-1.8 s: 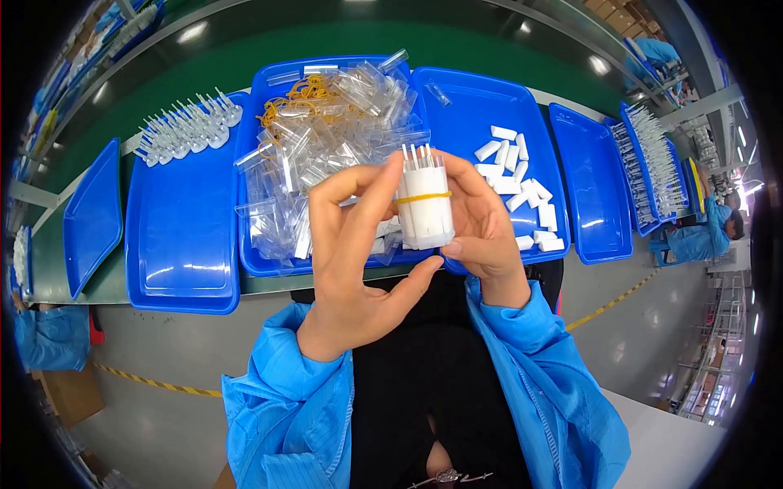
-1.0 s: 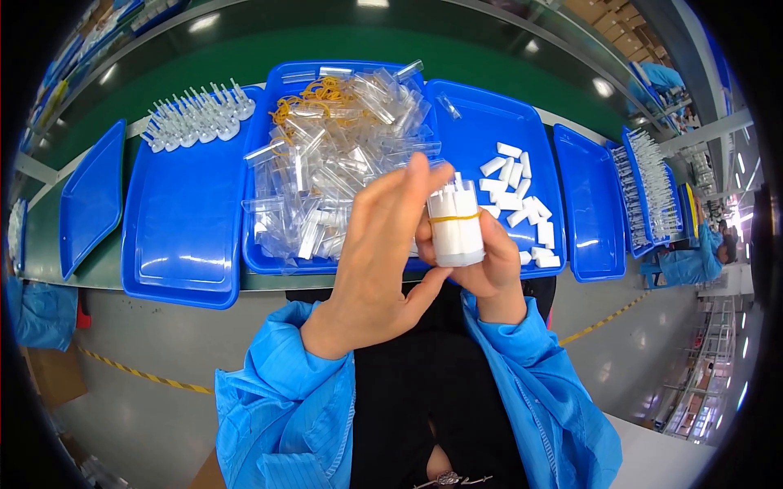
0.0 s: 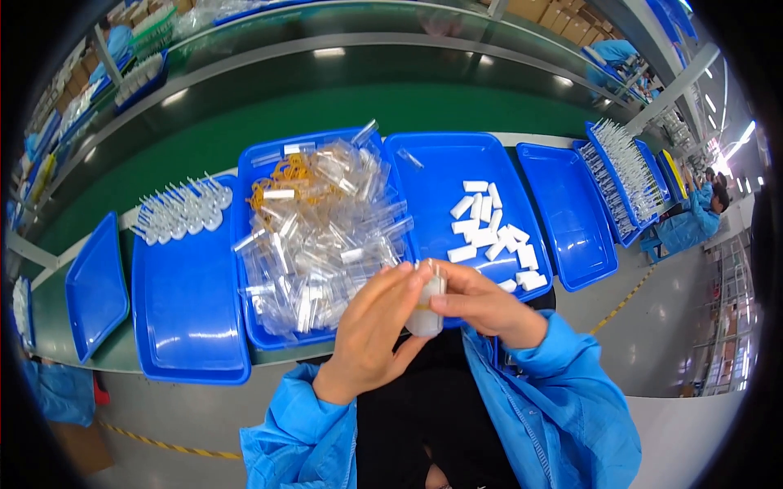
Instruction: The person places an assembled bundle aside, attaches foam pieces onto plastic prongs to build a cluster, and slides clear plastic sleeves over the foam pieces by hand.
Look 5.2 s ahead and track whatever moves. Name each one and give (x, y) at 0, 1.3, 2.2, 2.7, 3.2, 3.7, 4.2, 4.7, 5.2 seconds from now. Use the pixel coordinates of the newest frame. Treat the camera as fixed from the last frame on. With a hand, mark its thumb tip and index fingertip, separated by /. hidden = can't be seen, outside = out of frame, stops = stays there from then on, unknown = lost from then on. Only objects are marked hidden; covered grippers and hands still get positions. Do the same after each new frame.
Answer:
rubber-banded white foam bundle: (426, 302) (535, 155) stops
white plastic pronged base: hidden hidden hidden hidden (174, 231) (193, 251) (196, 274) (268, 329) (408, 304)
clear plastic sleeve: (410, 158) (410, 158) (415, 164) (418, 168) (434, 210) (396, 216) hidden hidden hidden
white foam pieces: hidden hidden hidden hidden hidden hidden (485, 235) (492, 230) (488, 253)
left hand: (426, 328)/(423, 275) (253, 282)/(250, 272) (248, 268)/(230, 247) (211, 227)/(203, 222) (176, 223)/(176, 224) (189, 257)/(188, 254) (189, 275)/(187, 274) (253, 337)/(248, 326) (387, 313)/(385, 305)
right hand: (434, 301)/(404, 275) (494, 170)/(492, 150) (378, 147)/(376, 140) (423, 174)/(421, 160) (447, 215)/(431, 208) (400, 242)/(393, 216) (485, 246)/(482, 225) (495, 234)/(489, 216) (483, 261)/(482, 242)

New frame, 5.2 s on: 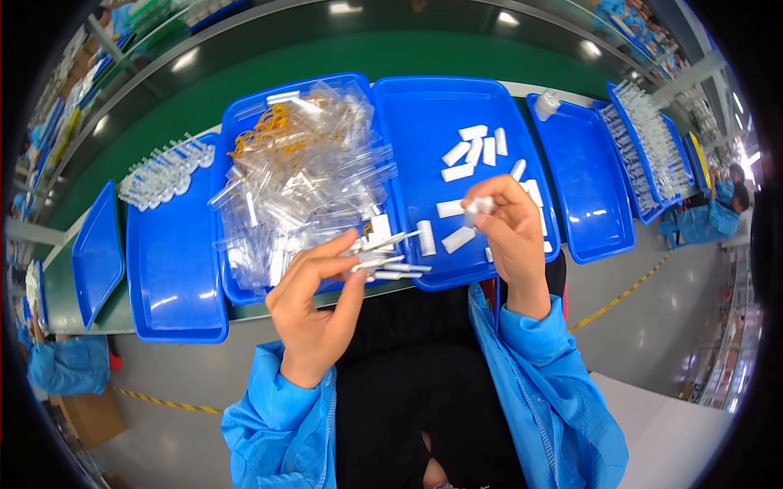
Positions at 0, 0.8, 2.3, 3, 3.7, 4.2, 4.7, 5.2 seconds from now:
white plastic pronged base: (377, 260) (381, 230) (399, 243) (395, 232) (391, 234) (400, 234) (401, 236) (414, 239)
white foam pieces: (478, 208) (410, 233) (399, 254) (407, 243) (408, 248) (414, 252) (415, 254) hidden
white foam pieces: hidden hidden (454, 193) (448, 209) (436, 217) (413, 221) (411, 227) (424, 238)
left hand: (355, 269)/(350, 261) (369, 244)/(364, 245) (381, 257)/(378, 238) (381, 244)/(377, 235) (381, 243)/(377, 238) (388, 246)/(381, 244) (388, 249)/(382, 238) (406, 261)/(393, 225)
right hand: (472, 217)/(472, 195) (415, 234)/(416, 218) (466, 202)/(461, 187) (465, 208)/(473, 196) (453, 213)/(458, 203) (436, 222)/(444, 209) (441, 234)/(440, 216) (423, 254)/(426, 218)

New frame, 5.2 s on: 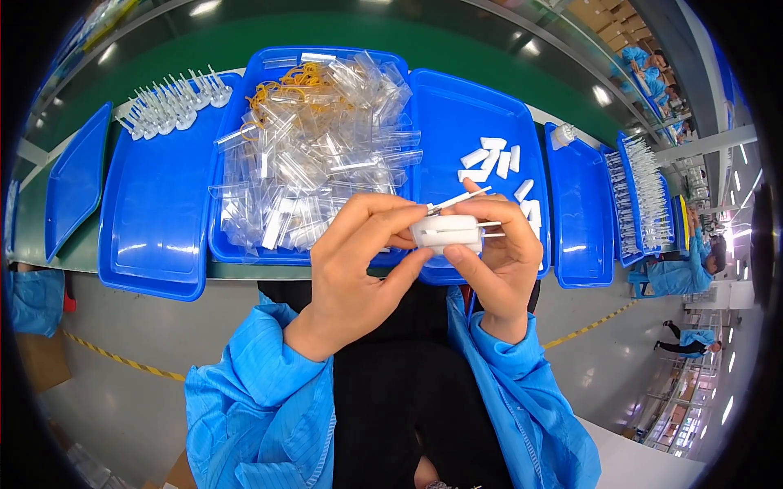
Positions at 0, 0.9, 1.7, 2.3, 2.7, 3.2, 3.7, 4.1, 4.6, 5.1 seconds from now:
white plastic pronged base: (440, 227) (428, 229) (415, 218) (413, 216) (415, 221) (426, 227) (428, 220) (424, 217) (423, 224) (423, 214)
white foam pieces: hidden hidden (469, 218) (441, 217) (423, 218) (434, 228) hidden hidden hidden hidden
white foam pieces: hidden hidden hidden hidden hidden hidden (478, 243) (512, 220) (467, 253) (464, 217)
left hand: (423, 248)/(426, 208) (412, 233)/(413, 223) (397, 233)/(404, 220) (398, 231)/(403, 219) (396, 233)/(403, 202) (409, 240)/(416, 209) (404, 228)/(405, 220) stops
right hand: (444, 244)/(459, 210) (431, 231)/(433, 214) (480, 219)/(500, 210) (463, 219)/(474, 207) (438, 232)/(449, 219) (439, 240)/(466, 196) (474, 248)/(475, 225) (517, 217)/(517, 197) (478, 245)/(471, 232) (474, 217)/(494, 211)

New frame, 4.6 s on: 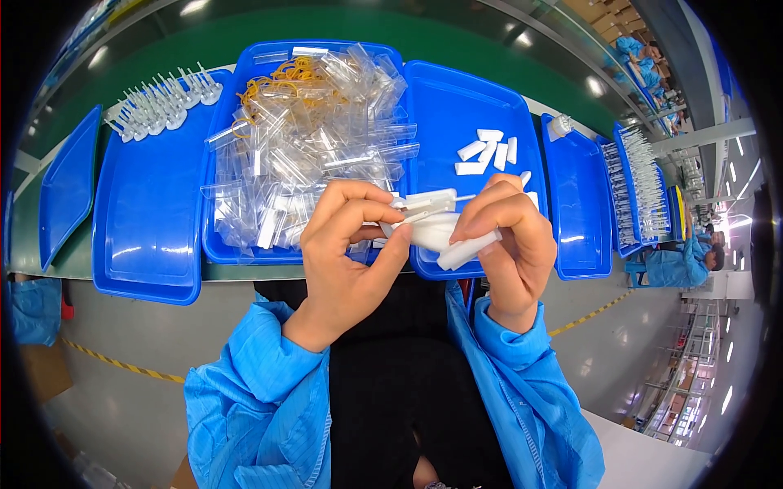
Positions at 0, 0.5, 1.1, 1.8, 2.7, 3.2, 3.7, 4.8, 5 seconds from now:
white plastic pronged base: (422, 219) (422, 209) (429, 217) (438, 237) (414, 229) (421, 221) (417, 217) (427, 223) (425, 225)
white foam pieces: (469, 248) (464, 212) (438, 223) hidden hidden hidden hidden hidden hidden
white foam pieces: hidden hidden hidden hidden (505, 190) (477, 218) (459, 221) (432, 234) (425, 241)
left hand: (408, 227)/(400, 214) (403, 228)/(400, 216) (410, 244)/(413, 208) (404, 257)/(413, 232) (395, 240)/(395, 230) (400, 239)/(405, 230) (398, 238)/(399, 227) (411, 248)/(410, 221) (411, 250)/(408, 226)
right hand: (479, 240)/(472, 227) (475, 211)/(495, 204) (449, 233)/(468, 211) (464, 248)/(483, 206) (504, 195)/(505, 183) (485, 219)/(513, 212) (471, 222)/(496, 213) (444, 236)/(460, 223) (450, 236)/(471, 212)

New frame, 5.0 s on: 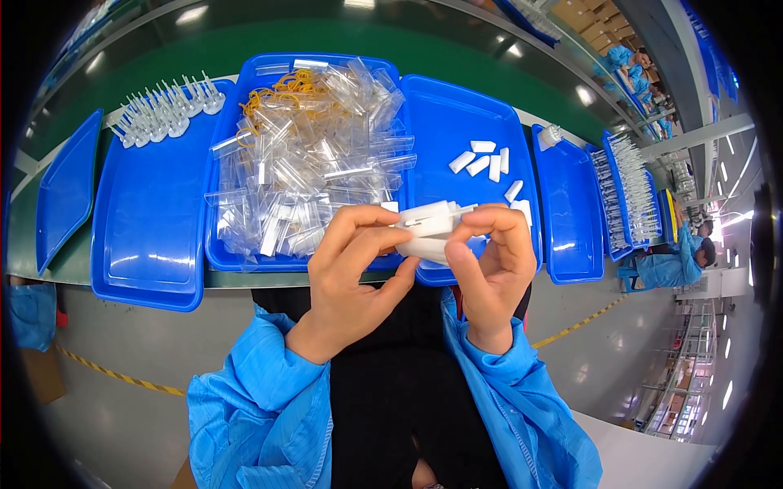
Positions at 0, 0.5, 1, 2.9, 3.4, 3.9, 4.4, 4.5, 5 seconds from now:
white plastic pronged base: (427, 231) (437, 247) (435, 242) (393, 235) (399, 234) (395, 236) (400, 253) (401, 254) (405, 248)
left hand: (413, 256)/(411, 232) (419, 268)/(418, 243) (412, 261)/(408, 242) (367, 244)/(395, 203) (370, 227)/(409, 201) (381, 231)/(405, 205) (381, 261)/(403, 211) (385, 258)/(401, 205) (412, 277)/(394, 196)
right hand: (451, 241)/(470, 219) (459, 250)/(446, 233) (509, 244)/(466, 167) (428, 256)/(431, 199) (395, 279)/(419, 205) (386, 281)/(418, 222) (409, 277)/(434, 232) (408, 274)/(437, 235) (407, 272)/(430, 244)

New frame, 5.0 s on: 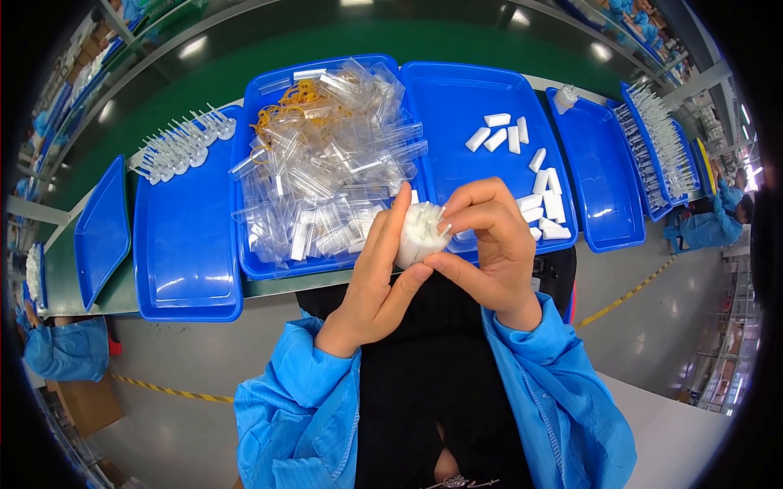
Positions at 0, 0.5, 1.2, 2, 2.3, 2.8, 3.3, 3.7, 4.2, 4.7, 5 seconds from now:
white plastic pronged base: (420, 236) (308, 254) (327, 243) (368, 243) (374, 242) (380, 233) (378, 236) stops
clear plastic sleeve: hidden hidden (425, 168) (419, 263) (413, 271) (411, 281) (419, 272) (433, 239) (433, 230) stops
left hand: (431, 263)/(402, 186) (309, 285)/(275, 216) (338, 266)/(309, 220) (382, 267)/(360, 222) (385, 267)/(367, 231) (383, 259)/(374, 239) (387, 260)/(373, 234) (384, 258)/(367, 232) (384, 258)/(371, 234) (387, 260)/(382, 234) (388, 261)/(388, 236)
right hand: (426, 259)/(442, 228) (427, 188)/(422, 158) (442, 178)/(434, 156) (448, 249)/(429, 243) (439, 260)/(421, 254) (442, 267)/(424, 263) (446, 261)/(429, 257) (464, 233)/(458, 211) (457, 229)/(454, 206) (452, 227)/(453, 208) (450, 226)/(449, 206)

